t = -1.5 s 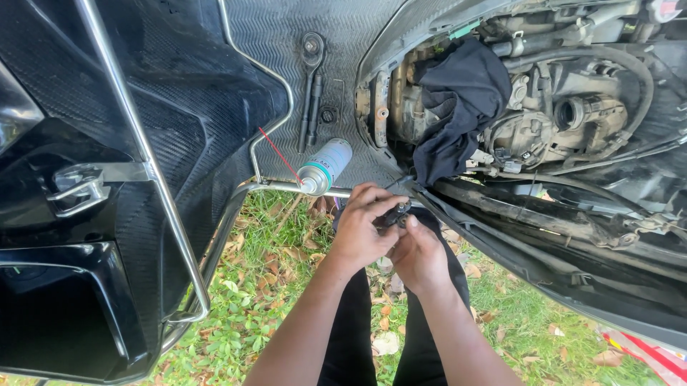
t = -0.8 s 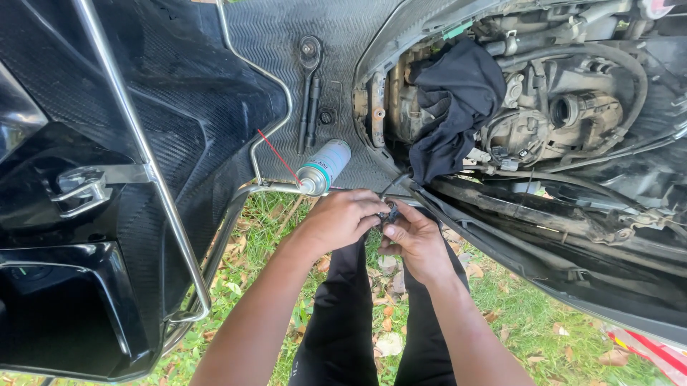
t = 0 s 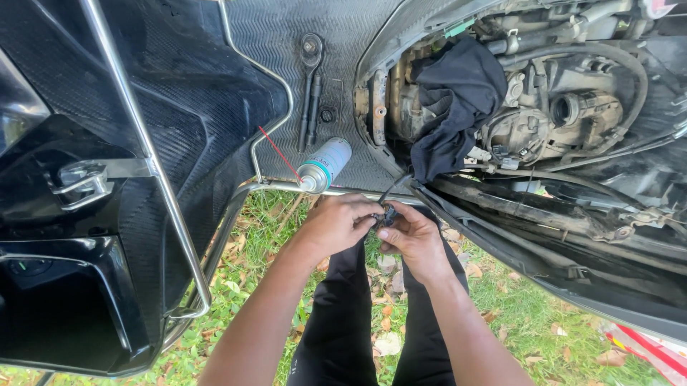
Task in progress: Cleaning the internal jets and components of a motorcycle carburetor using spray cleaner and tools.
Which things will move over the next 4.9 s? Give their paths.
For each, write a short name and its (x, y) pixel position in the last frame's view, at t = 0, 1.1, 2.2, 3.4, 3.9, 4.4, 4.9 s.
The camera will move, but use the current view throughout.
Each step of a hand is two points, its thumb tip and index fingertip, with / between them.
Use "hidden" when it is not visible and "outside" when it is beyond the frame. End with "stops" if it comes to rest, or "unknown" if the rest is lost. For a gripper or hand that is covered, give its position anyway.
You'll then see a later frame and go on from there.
small black fuel injector assembly: (385, 217) (393, 221) (379, 207) (387, 213) (387, 209) (373, 200) (359, 190)
spray cleaner can with red straw: (325, 164) (325, 164) (325, 164) (325, 164) (317, 161) (389, 254) (429, 279)
small black rubber seal ring: hidden (336, 224) (281, 175) hidden hidden (288, 187) (288, 187)
left hand: (372, 220)/(381, 212) (339, 226)/(335, 218) (282, 169)/(281, 158) (393, 222)/(390, 211) (389, 212)/(383, 199) (365, 201)/(369, 194) (364, 202)/(355, 171)
right hand: (379, 232)/(386, 204) (398, 233)/(395, 206) (376, 222)/(384, 197) (395, 217)/(392, 195) (311, 205)/(319, 166) (377, 316)/(406, 293) (406, 296)/(430, 294)

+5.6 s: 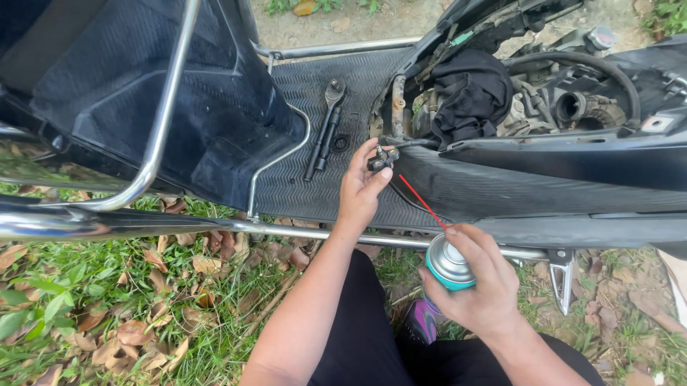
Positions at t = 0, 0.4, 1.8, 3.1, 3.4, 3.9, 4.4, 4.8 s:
small black fuel injector assembly: (382, 160) (385, 160) (397, 173) (399, 175) stops
spray cleaner can with red straw: (451, 266) (446, 263) (469, 280) (470, 284) (468, 285) (472, 290) stops
left hand: (390, 170)/(378, 140) (393, 171)/(373, 138) (401, 188)/(396, 139) (395, 184)/(417, 150) (397, 181)/(426, 157) stops
right hand: (423, 267)/(448, 235) (421, 262)/(444, 231) (440, 277)/(470, 249) (440, 281)/(471, 252) (438, 281)/(467, 254) (443, 290)/(471, 262) stops

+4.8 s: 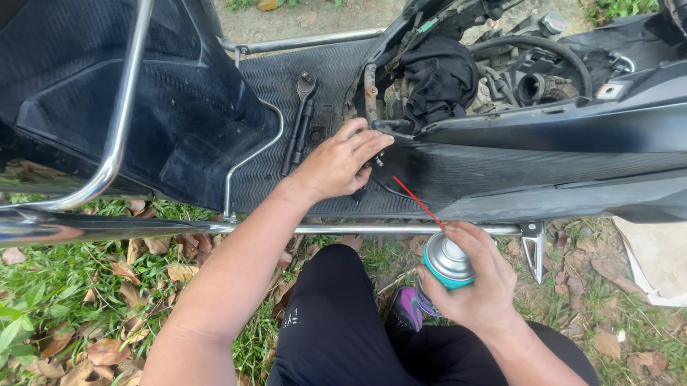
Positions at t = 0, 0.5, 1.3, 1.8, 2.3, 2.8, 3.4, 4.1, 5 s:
small black fuel injector assembly: (375, 161) (369, 157) (361, 150) (362, 148) (363, 153) (366, 160) (369, 157) (373, 164) (357, 145)
spray cleaner can with red straw: (449, 264) (442, 262) (445, 264) (441, 263) (446, 264) (447, 263) (450, 263) (469, 257) (471, 252)
left hand: (368, 166)/(392, 138) (368, 165)/(391, 139) (364, 164)/(373, 130) (365, 162)/(366, 124) (367, 169)/(376, 129) (367, 169)/(387, 135) (370, 169)/(386, 136) (374, 181)/(379, 147) (363, 154)/(355, 124)
right hand: (421, 264)/(448, 233) (414, 261)/(440, 229) (419, 263)/(445, 232) (414, 264)/(443, 230) (417, 265)/(446, 232) (417, 266)/(446, 232) (424, 264)/(449, 230) (454, 249)/(483, 209) (457, 244)/(494, 205)

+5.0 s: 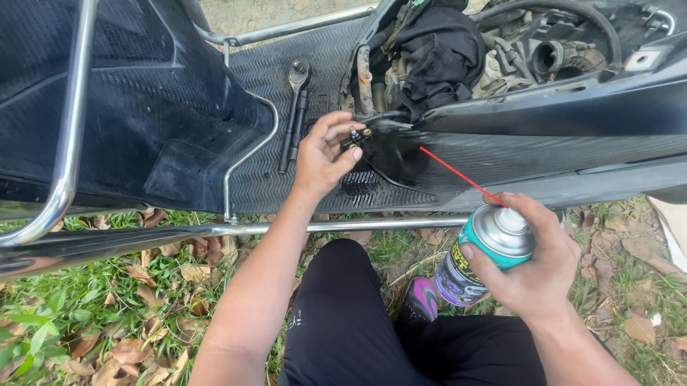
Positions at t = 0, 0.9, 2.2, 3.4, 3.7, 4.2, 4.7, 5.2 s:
small black fuel injector assembly: (355, 139) (352, 128) (381, 147) (376, 152) (355, 104) (382, 89) (394, 81) (382, 83)
spray cleaner can with red straw: (485, 253) (481, 253) (475, 254) (476, 260) (474, 258) (417, 256) (232, 177) (193, 188)
left hand: (361, 149)/(352, 116) (348, 133)/(346, 108) (395, 158)/(371, 116) (383, 170)/(387, 116) (360, 94)/(352, 86) (388, 98)/(372, 81) (403, 94)/(386, 80) (389, 92)/(374, 98)
right hand: (469, 244)/(509, 199) (466, 244)/(505, 200) (449, 252)/(487, 210) (452, 259)/(486, 218) (458, 247)/(489, 205) (392, 265)/(416, 206) (209, 203)/(217, 149) (197, 203)/(195, 155)

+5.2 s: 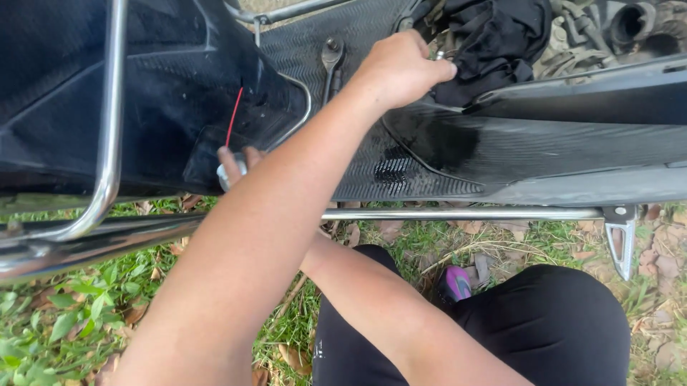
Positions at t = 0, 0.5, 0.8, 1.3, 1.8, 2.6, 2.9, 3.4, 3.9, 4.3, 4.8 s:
small black fuel injector assembly: (439, 57) (444, 79) (451, 65) (451, 62) (451, 62) (451, 62) (451, 62) (451, 62) (451, 62) hidden hidden
spray cleaner can with red straw: (233, 175) (251, 177) (275, 183) (275, 183) (275, 183) (275, 183) (275, 183) (275, 183) (275, 183) (275, 183) hidden
left hand: (451, 68)/(431, 75) (463, 92)/(437, 66) (440, 100)/(447, 47) (424, 88)/(425, 35) (273, 311)/(301, 298) (302, 306)/(295, 296) (304, 322)/(296, 312) (343, 258)/(331, 243) (483, 324)/(448, 281) outside unknown
right hand: (238, 190)/(236, 141) (248, 220)/(250, 152) (381, 285)/(373, 237) (404, 262)/(397, 230) (411, 265)/(405, 229) (318, 170)/(311, 171) (307, 176)/(308, 176) (335, 174)/(335, 176) (562, 312)/(550, 301) unknown

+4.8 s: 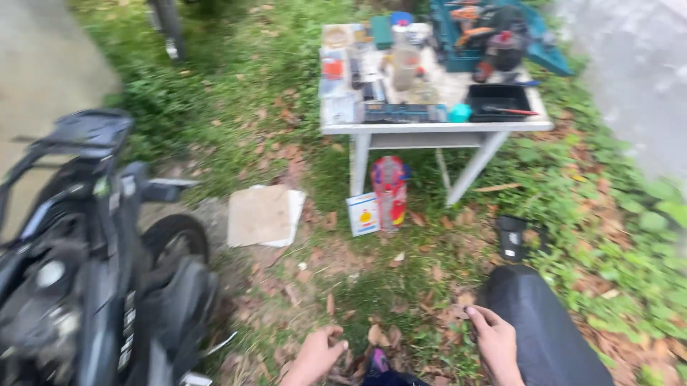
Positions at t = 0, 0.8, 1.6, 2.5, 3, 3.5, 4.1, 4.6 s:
metal carburetor body: hidden (515, 40) (515, 40) (515, 40) (515, 40) (515, 41) (533, 31) (535, 33)
black and purple-gray rag: (507, 45) (507, 45) (507, 45) (511, 40) (515, 46) (510, 43) (512, 29) (507, 37)
left hand: (344, 343)/(341, 331) (437, 155)/(434, 155) (550, 58)/(546, 60) (542, 27)/(540, 25) (503, 36)/(502, 38) (502, 25)/(499, 31) (504, 3)/(494, 12) (496, 19)/(489, 28)
right hand: (468, 309)/(466, 308) (527, 152)/(525, 154) (544, 17)/(540, 21) (537, 36)/(535, 38) (522, 19)/(520, 21) (525, 34)/(521, 34) (547, 24)/(544, 24) (548, 27)/(545, 29)

